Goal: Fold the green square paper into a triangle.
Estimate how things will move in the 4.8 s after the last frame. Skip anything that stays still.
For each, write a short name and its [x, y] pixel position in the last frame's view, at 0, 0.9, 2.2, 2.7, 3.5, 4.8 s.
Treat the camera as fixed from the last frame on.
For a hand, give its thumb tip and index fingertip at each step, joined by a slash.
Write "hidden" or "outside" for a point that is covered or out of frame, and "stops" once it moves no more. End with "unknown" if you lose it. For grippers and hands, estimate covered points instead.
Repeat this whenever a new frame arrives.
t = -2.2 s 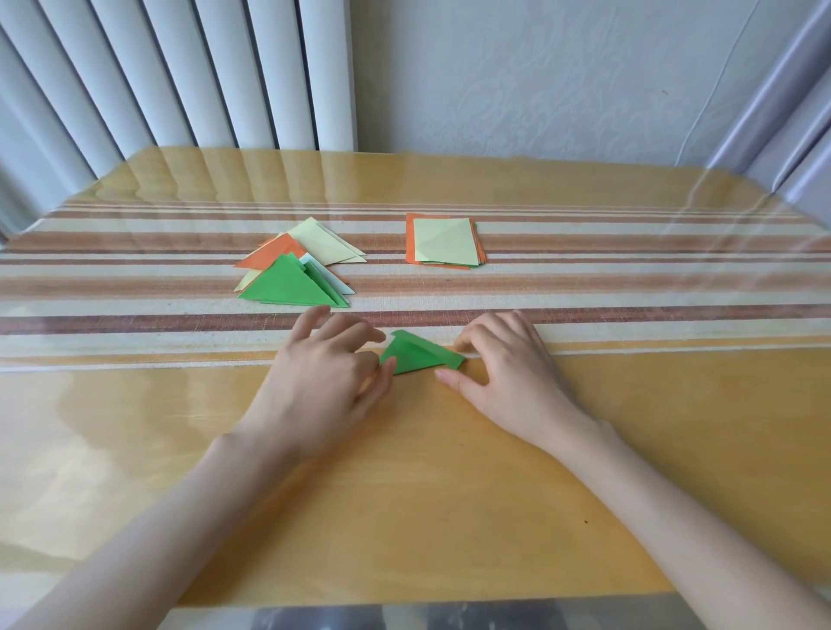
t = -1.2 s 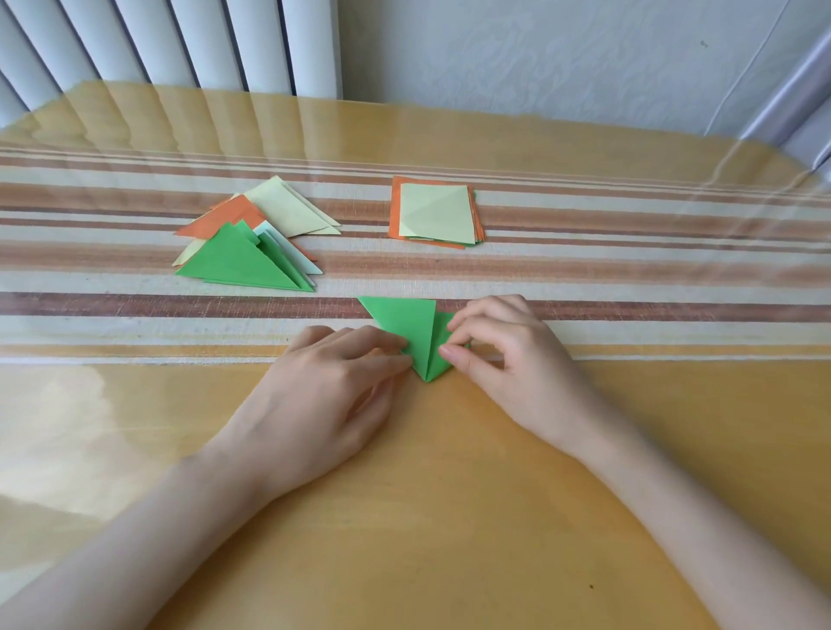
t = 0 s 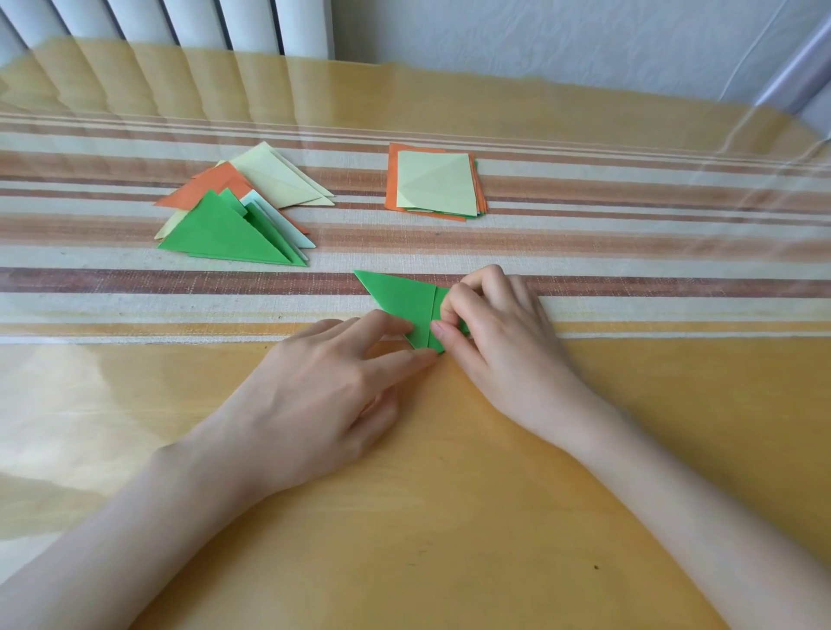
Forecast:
green paper: [418, 309] [420, 311] [405, 283] [387, 328] [396, 327] [250, 249]
left hand: [393, 387]/[427, 358] [395, 384]/[421, 363] [388, 317]/[391, 283] [381, 333]/[379, 277] [373, 319]/[384, 325] [224, 225]/[214, 222]
right hand: [439, 319]/[455, 326] [465, 318]/[442, 292] [438, 278]/[441, 278] [427, 313]/[427, 298] [424, 339]/[422, 319] [270, 248]/[285, 252]

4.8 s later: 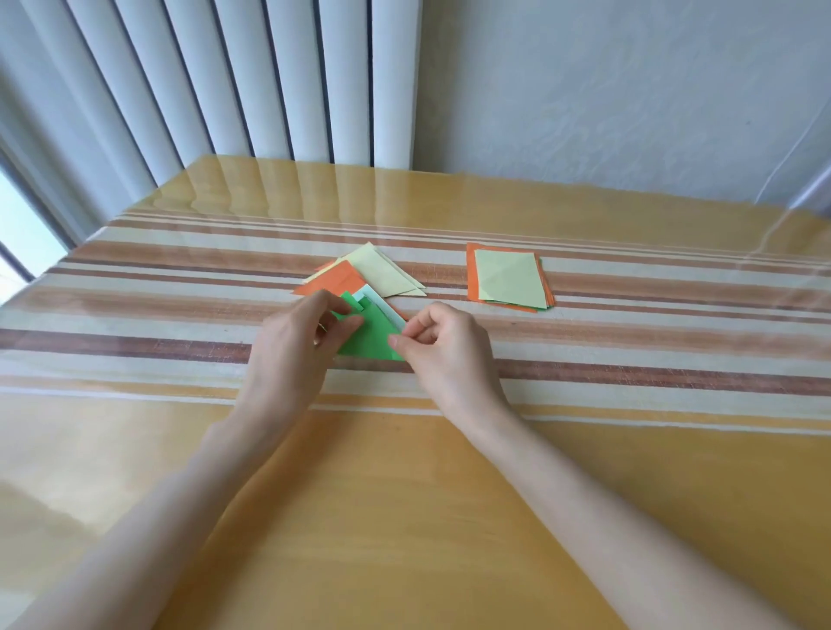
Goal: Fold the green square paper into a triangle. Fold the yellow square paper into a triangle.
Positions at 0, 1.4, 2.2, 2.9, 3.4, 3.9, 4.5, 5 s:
green paper: [369, 334] [404, 336] [331, 334] stops
yellow paper: [509, 278] [504, 278] [510, 335] [519, 443] [523, 446] [527, 416] [532, 410] [535, 410]
left hand: [355, 316]/[345, 313] [427, 368]/[435, 349] [446, 341]/[437, 304] [478, 459]/[487, 447] [464, 470]/[498, 414] [488, 452]/[487, 420] [506, 412]/[495, 389] [481, 466]/[503, 423]
right hand: [388, 335]/[403, 340] [500, 304]/[500, 275] [574, 301]/[554, 316] [520, 395]/[516, 358] [524, 498]/[514, 449] [578, 438]/[571, 450] [566, 423]/[588, 439] [610, 457]/[539, 424]

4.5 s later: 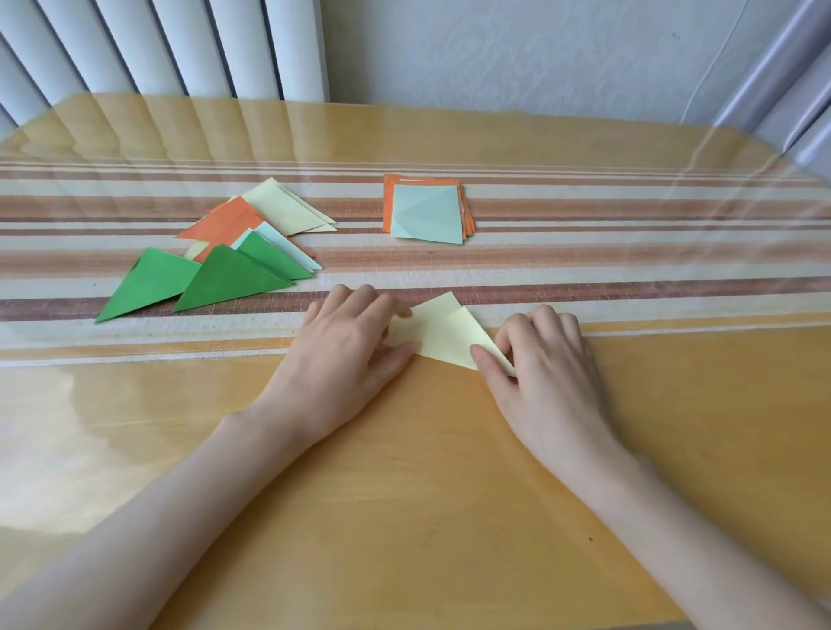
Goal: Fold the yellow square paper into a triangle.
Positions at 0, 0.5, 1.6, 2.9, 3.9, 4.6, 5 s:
yellow paper: [444, 334] [447, 333] [436, 328] [434, 338] [418, 348] [424, 367] [424, 367]
left hand: [414, 337]/[409, 319] [391, 396]/[420, 354] [423, 336]/[390, 309] [403, 364]/[396, 357] [398, 333]/[404, 321] [404, 355]/[415, 335] [402, 358]/[404, 334]
right hand: [480, 344]/[504, 358] [522, 372]/[455, 349] [450, 321]/[438, 277] [455, 323]/[436, 295] [434, 316]/[431, 299] [430, 326]/[431, 328] [431, 329]/[428, 331]

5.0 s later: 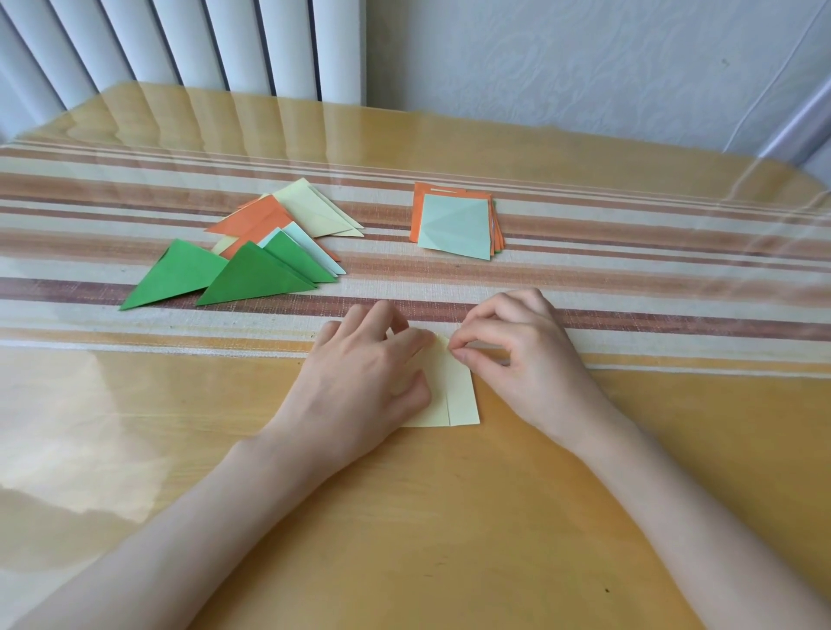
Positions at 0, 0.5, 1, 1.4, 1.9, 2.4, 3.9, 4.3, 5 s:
yellow paper: [441, 384] [445, 386] [445, 385] [434, 374] [427, 369] [433, 370] [438, 373] [441, 349] [458, 354]
left hand: [421, 374]/[423, 349] [421, 369]/[432, 336] [423, 372]/[430, 337] [476, 423]/[427, 307] [411, 355]/[397, 293] [411, 348]/[409, 348] [353, 350]/[400, 333] [405, 338]/[397, 339] [432, 348]/[403, 343]
right hand: [452, 346]/[448, 348] [454, 340]/[448, 336] [474, 354]/[465, 352] [452, 358]/[464, 369] [468, 342]/[465, 346] [457, 313]/[449, 318] [537, 364]/[488, 340] [423, 386]/[426, 363] [447, 351]/[464, 315]

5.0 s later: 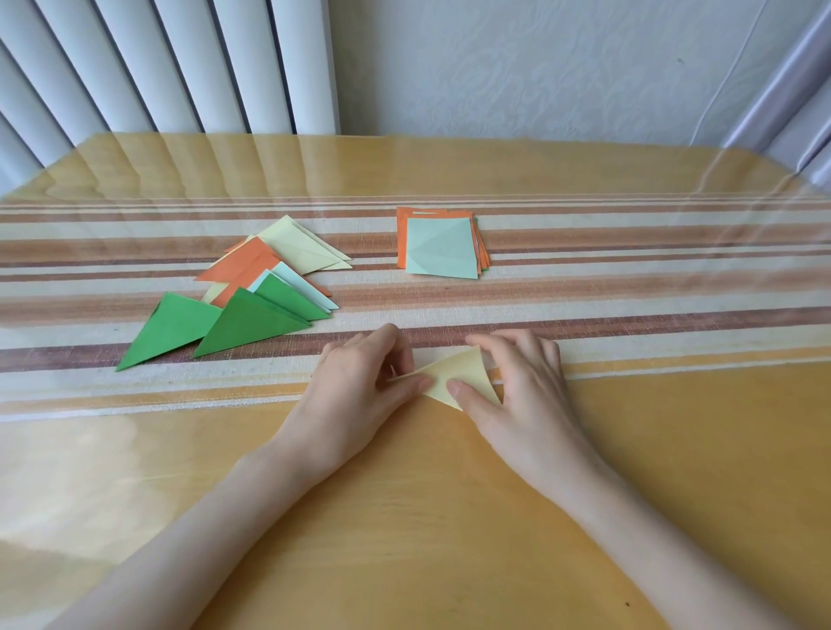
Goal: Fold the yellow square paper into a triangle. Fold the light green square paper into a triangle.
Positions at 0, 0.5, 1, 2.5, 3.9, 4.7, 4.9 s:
green paper: [248, 321] [248, 321] [248, 321] [269, 296] [231, 308] stops
yellow paper: [457, 378] [414, 340] [340, 358] [260, 323] [283, 369] [253, 327] [251, 327]
green folded paper triangle: [169, 327] [169, 327] [169, 327] [221, 302] [196, 328] stops
left hand: [431, 375]/[402, 374] [400, 369]/[367, 371] [313, 387]/[304, 406] [213, 334]/[208, 285] [247, 365]/[245, 342] [227, 330]/[204, 341] [227, 320]/[204, 297]
right hand: [446, 376]/[459, 338] [394, 378]/[398, 349] [368, 381]/[373, 370] [289, 331]/[294, 268] [293, 352]/[301, 318] [301, 330]/[266, 293] [285, 333]/[251, 296]

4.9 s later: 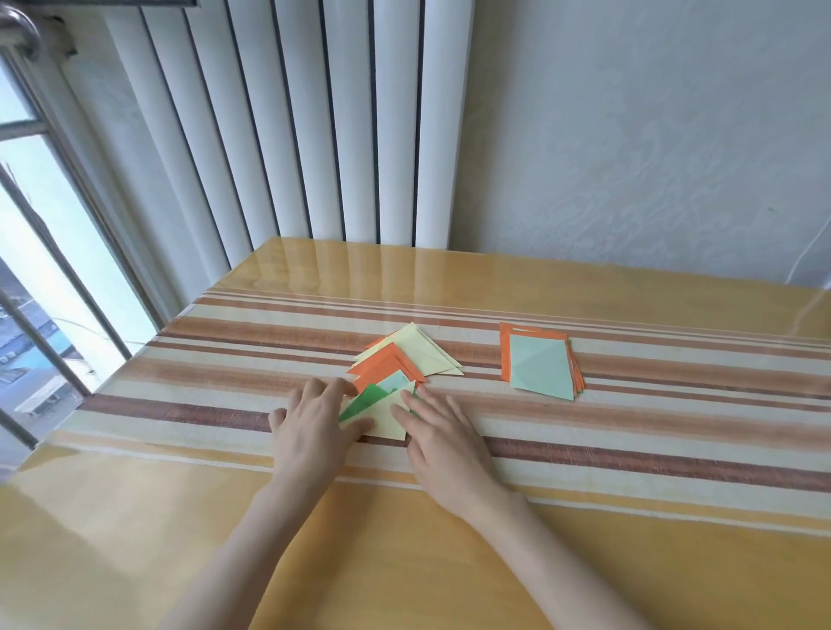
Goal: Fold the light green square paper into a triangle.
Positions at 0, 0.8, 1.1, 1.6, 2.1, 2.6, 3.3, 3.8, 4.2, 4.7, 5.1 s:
yellow paper: [383, 416] [373, 393] stops
light green paper: [540, 365] [538, 363] [531, 363] [542, 450] [532, 463] [537, 465] [539, 467] [555, 486] [537, 441] [502, 499] [499, 504]
left hand: [368, 408]/[353, 387] [431, 421]/[438, 402] [494, 463]/[498, 452] [498, 476]/[500, 465] [488, 478]/[509, 454] [537, 470]/[511, 418] [538, 462]/[529, 416] [549, 458]/[556, 406] [534, 449]/[540, 427] [490, 458]/[500, 451] [496, 473]/[494, 456]
right hand: [411, 427]/[387, 392] [526, 404]/[511, 376] [534, 397]/[536, 364] [536, 524]/[544, 456] [551, 493]/[555, 488] [546, 480]/[582, 455] [556, 496]/[556, 471] [583, 455]/[591, 419] [599, 437]/[587, 415] [578, 532]/[531, 497] [556, 522]/[536, 522]

